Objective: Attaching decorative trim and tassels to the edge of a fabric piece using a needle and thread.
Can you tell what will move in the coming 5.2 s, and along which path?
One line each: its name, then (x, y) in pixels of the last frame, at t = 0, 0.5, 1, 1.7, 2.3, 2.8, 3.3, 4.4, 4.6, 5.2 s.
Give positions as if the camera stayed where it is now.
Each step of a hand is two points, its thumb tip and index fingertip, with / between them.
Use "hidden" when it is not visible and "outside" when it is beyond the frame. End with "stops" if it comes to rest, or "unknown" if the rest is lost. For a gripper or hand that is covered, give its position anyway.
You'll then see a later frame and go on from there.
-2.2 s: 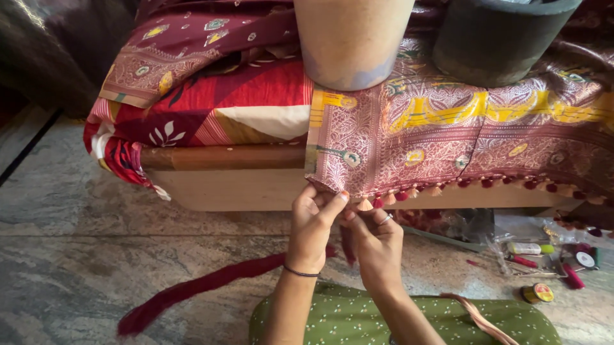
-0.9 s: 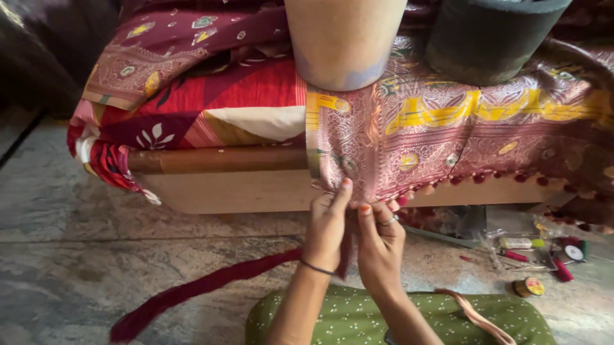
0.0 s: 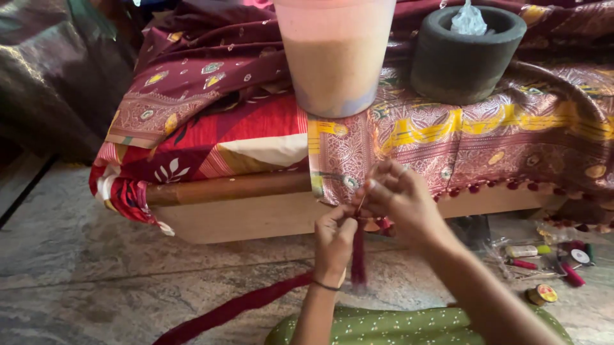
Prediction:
maroon brocade saree with tassels: (417, 153) (423, 159) (408, 153) (409, 153) (418, 160) (414, 153) (405, 149) (402, 150) (407, 145) (410, 152)
needle with maroon thread bundle: (359, 251) (385, 153) (458, 173) (339, 257) (364, 251) (347, 234) (347, 233) (345, 243) (348, 249) (349, 240)
black comb: hidden hidden (417, 342) (417, 342) (417, 342) (412, 263) (378, 220) (397, 297) hidden hidden
left hand: (353, 216)/(367, 211) (353, 218)/(374, 215) (354, 217)/(348, 198) (344, 221)/(333, 222) (357, 218)/(368, 221) (352, 208)/(363, 213) (347, 205)/(357, 210) (349, 212)/(360, 216) (349, 223)/(357, 225) (344, 213)/(357, 218)
right hand: (374, 175)/(372, 176) (425, 53)/(424, 54) (467, 123)/(460, 129) (353, 211)/(345, 218) (375, 238)/(375, 226) (439, 281)/(431, 274) (398, 238)/(374, 217) (400, 288)/(389, 275) (375, 286)/(365, 271) (351, 230)/(341, 225)

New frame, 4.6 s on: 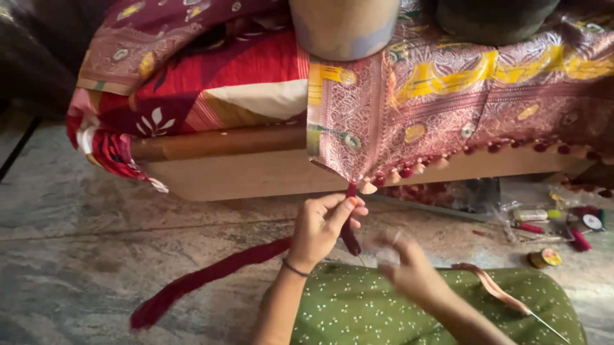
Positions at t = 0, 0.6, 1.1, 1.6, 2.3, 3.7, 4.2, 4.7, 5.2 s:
maroon brocade saree with tassels: (422, 113) (424, 122) (424, 121) (431, 113) (429, 114) (446, 117) (432, 118) (426, 118) (424, 125)
needle with maroon thread bundle: (350, 230) (351, 221) (352, 212) (348, 223) (348, 223) (361, 218) (356, 220) (354, 221) (345, 232)
thin gold thread: hidden hidden hidden (364, 170) (364, 173) hidden hidden hidden (357, 200)
left hand: (352, 202)/(361, 204) (346, 191)/(361, 197) (353, 198)/(363, 197) (353, 197)/(352, 194) (354, 196)/(354, 203) (362, 192)/(366, 188) (362, 191)/(361, 190) (361, 194)/(367, 191) (353, 206)/(358, 209)
right hand: (378, 268)/(368, 252) (354, 209)/(343, 204) (367, 211)/(360, 204) (382, 128)/(386, 126) (380, 129)/(383, 128) outside (538, 296)/(519, 304) (398, 206)/(399, 197) (370, 199)/(367, 193)

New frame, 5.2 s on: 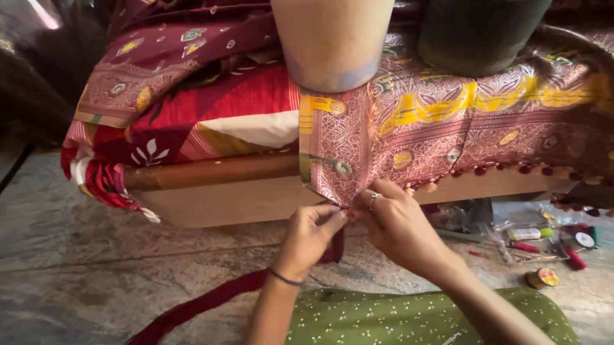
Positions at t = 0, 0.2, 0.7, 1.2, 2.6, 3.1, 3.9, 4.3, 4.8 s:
maroon brocade saree with tassels: (413, 137) (415, 131) (420, 132) stops
needle with maroon thread bundle: (338, 241) (344, 215) (347, 226) (351, 237) hidden (346, 239) (357, 238) (352, 236) (357, 238)
thin gold thread: (349, 210) (348, 196) (332, 195) (353, 209) hidden (348, 204) (360, 214) (357, 207) (357, 202)
left hand: (345, 216)/(351, 219) (348, 216)/(354, 215) (350, 218)/(345, 213) (347, 213)/(350, 211) (348, 213)/(342, 211) (346, 210)/(346, 208) (354, 209)/(352, 210) (355, 211)/(349, 212) (350, 210)/(353, 199)
right hand: (361, 210)/(358, 203) (360, 188)/(358, 177) (340, 203)/(328, 194) (368, 225)/(364, 212) (331, 200)/(331, 192) (356, 211)/(357, 201) (366, 225)/(366, 218) (363, 209)/(356, 207) (365, 202)/(357, 207)

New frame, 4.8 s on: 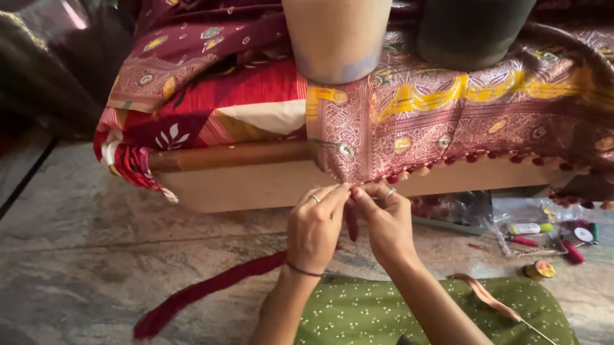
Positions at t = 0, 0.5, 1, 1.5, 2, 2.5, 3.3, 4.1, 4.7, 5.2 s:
maroon brocade saree with tassels: (411, 123) (409, 125) (411, 126) (412, 129) (408, 129) (408, 127) (410, 127) (410, 128) (412, 132) (418, 134)
thin gold thread: (350, 190) (355, 195) (352, 197) (342, 200) (344, 197) (346, 198) (350, 199) (352, 192) (354, 186) (368, 187)
left hand: (343, 196)/(346, 186) (349, 199)/(350, 193) (348, 196)/(343, 194) (337, 199)/(334, 199) (342, 201)/(335, 202) (343, 202)/(339, 199) (345, 197)/(347, 203) (348, 196)/(342, 191) (339, 186)/(335, 189) (360, 183)/(365, 201)
right hand: (359, 191)/(351, 196) (362, 198)/(362, 194) (356, 202)/(360, 192) (355, 205)/(357, 201) (348, 204)/(347, 194) (350, 204)/(349, 193) (358, 209)/(357, 211) (358, 195)/(357, 185) (377, 193)/(378, 190) (377, 183)/(374, 186)

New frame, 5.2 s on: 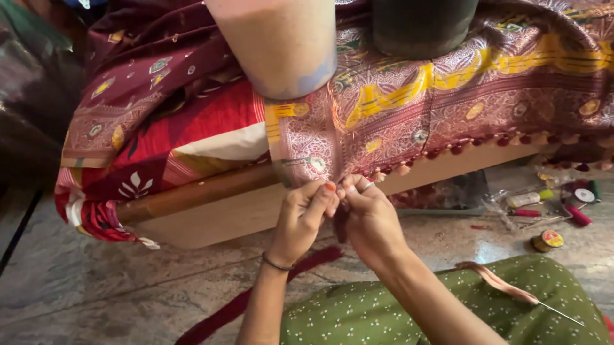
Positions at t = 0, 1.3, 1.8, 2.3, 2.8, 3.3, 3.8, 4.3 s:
needle with maroon thread bundle: (340, 223) (340, 223) (340, 223) (340, 223) (340, 223) (340, 223) (329, 212) (329, 234)
black-handled scissors: hidden hidden (443, 288) (398, 261) (402, 271) (398, 263) (429, 253) (436, 221)
thin gold thread: (338, 189) (315, 185) (313, 189) (317, 193) (315, 194) (315, 193) hidden hidden
left hand: (328, 187)/(337, 203) (312, 189)/(313, 188) (310, 191)/(310, 190) (311, 198)/(316, 198) (307, 197)/(313, 201) (308, 197)/(314, 203) (322, 188)/(333, 190) (327, 207)/(338, 209)
right hand: (348, 182)/(345, 186) outside (480, 316)/(482, 313) (420, 289)/(433, 303) (434, 304)/(436, 303) (415, 294)/(426, 303) (462, 291)/(459, 279) (461, 263)/(460, 225)

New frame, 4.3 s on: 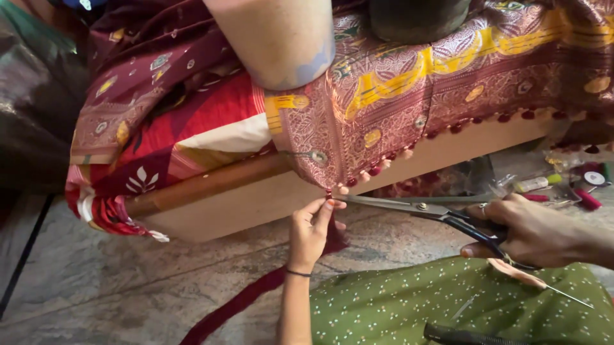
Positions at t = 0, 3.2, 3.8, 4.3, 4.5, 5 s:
maroon brocade saree with tassels: (384, 115) (379, 109) stops
needle with maroon thread bundle: (333, 228) (406, 290) (381, 307) (342, 201) (338, 207) (340, 206)
left hand: (330, 201)/(341, 203) (310, 190)/(311, 176) (325, 186)/(329, 180) (323, 187)/(327, 183) (325, 185)/(328, 183) (317, 186)/(316, 175)
right hand: (465, 253)/(465, 216) (464, 274)/(451, 269) (391, 286)/(383, 278) (347, 181)/(351, 174) (344, 186)/(343, 182) (348, 200)/(345, 191)

